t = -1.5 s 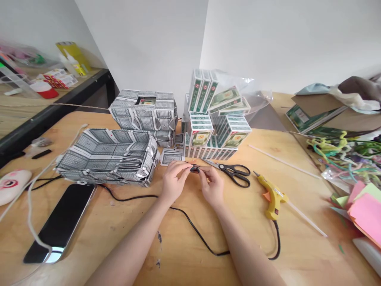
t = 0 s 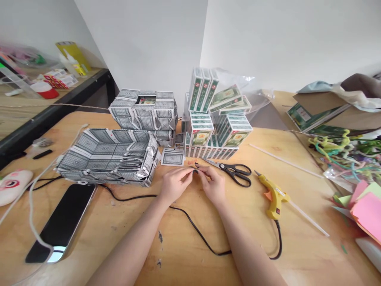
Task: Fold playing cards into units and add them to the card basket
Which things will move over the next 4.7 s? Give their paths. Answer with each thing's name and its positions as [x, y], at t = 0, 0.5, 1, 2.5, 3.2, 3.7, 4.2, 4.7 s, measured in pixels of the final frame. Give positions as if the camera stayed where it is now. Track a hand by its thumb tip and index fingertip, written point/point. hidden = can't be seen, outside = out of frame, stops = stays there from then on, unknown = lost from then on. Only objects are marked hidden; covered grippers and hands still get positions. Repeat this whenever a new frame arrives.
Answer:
left hand: [191, 174]/[196, 170] [191, 174]/[194, 167] [190, 174]/[194, 169] [188, 171]/[190, 168] [189, 169]/[193, 167] [191, 170]/[196, 169] [191, 171]/[195, 169] [185, 168]/[191, 163]

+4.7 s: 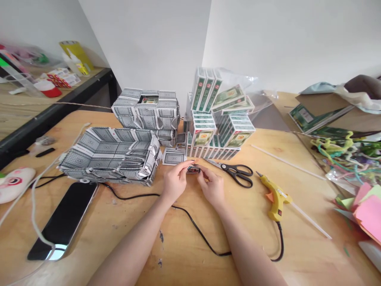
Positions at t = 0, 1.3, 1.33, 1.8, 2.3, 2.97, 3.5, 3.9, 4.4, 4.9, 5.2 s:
folded face card unit: [193, 169] [195, 170] [195, 170] [194, 170] [194, 171] [195, 173] [185, 163] [193, 162] [200, 169] stops
left hand: [187, 169]/[193, 163] [191, 173]/[197, 166] [190, 173]/[197, 166] [188, 168]/[191, 165] [188, 170]/[191, 158] [190, 169]/[196, 164] [179, 163]/[179, 158] [188, 168]/[186, 163] [199, 179]/[195, 178] [194, 179]/[195, 180] [192, 181]/[193, 181]
right hand: [201, 173]/[196, 166] [201, 173]/[197, 168] [201, 173]/[198, 167] [200, 171]/[198, 168] [202, 170]/[197, 169] [200, 170]/[194, 169] [210, 164]/[202, 163] [213, 164]/[207, 159] [207, 167]/[203, 162] [201, 170]/[202, 162] [201, 170]/[201, 162]

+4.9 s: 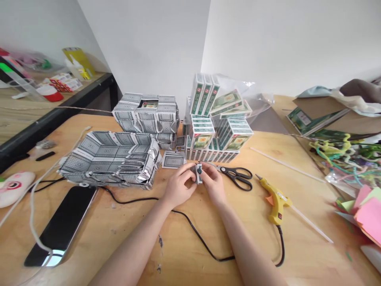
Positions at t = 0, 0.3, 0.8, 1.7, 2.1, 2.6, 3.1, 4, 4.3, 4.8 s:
left hand: [194, 182]/[194, 183] [191, 183]/[192, 184] [191, 183]/[192, 183] [199, 187]/[199, 183] [199, 184]/[201, 166] [200, 186]/[203, 169] [193, 172]/[194, 161] [195, 179]/[194, 160] [196, 180]/[195, 162] [194, 179]/[197, 163]
right hand: [201, 172]/[201, 165] [200, 172]/[200, 164] [198, 173]/[198, 164] [201, 174]/[200, 167] [201, 175]/[202, 165] [200, 177]/[198, 173] [198, 178]/[202, 166] [203, 176]/[203, 159] [203, 177]/[203, 159] [203, 173]/[200, 162]

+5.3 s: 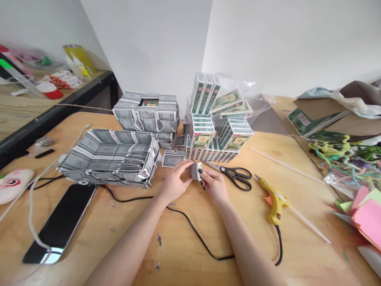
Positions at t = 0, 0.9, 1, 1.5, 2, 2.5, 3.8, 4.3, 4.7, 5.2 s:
folded face card unit: [196, 171] [193, 169] [193, 169] [194, 168] [193, 177] [195, 180] hidden [136, 148] [137, 148] hidden
left hand: [191, 178]/[195, 163] [189, 176]/[193, 161] [189, 176]/[194, 161] [193, 175]/[193, 159] [189, 167]/[189, 170] [192, 173]/[185, 183] [127, 141]/[125, 141] [142, 153]/[143, 145] [134, 146]/[139, 145] [120, 140]/[119, 136]
right hand: [201, 172]/[196, 170] [196, 178]/[193, 165] [197, 178]/[193, 166] [200, 174]/[196, 170] [192, 182]/[191, 181] [198, 171]/[197, 186] [192, 173]/[191, 184] stops

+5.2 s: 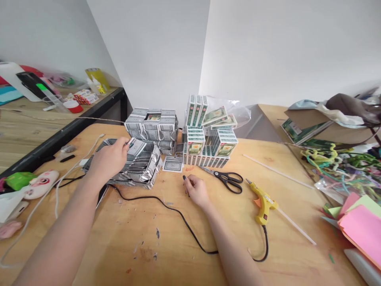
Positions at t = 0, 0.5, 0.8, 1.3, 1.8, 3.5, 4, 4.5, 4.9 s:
ace of spades card: [173, 165] [173, 165] [177, 163] [174, 165] [194, 170] [193, 175] [187, 180] [189, 178] [192, 175]
playing card with patterned back: hidden hidden hidden hidden [176, 166] [182, 171] [179, 172] [181, 173] [186, 168]
left hand: [130, 147]/[129, 144] [172, 170]/[177, 162] [181, 169]/[177, 160] [177, 170]/[175, 173] [181, 172]/[179, 164] [185, 175]/[184, 166] [181, 170]/[181, 166] [177, 172]/[179, 171] [185, 177]/[187, 177]
right hand: [186, 178]/[187, 188] [186, 178]/[185, 181] [186, 179]/[184, 181] [189, 176]/[189, 173] [197, 171]/[195, 174] [196, 174]/[194, 169] [187, 180]/[185, 174] [193, 174]/[189, 175] [198, 171]/[194, 176]

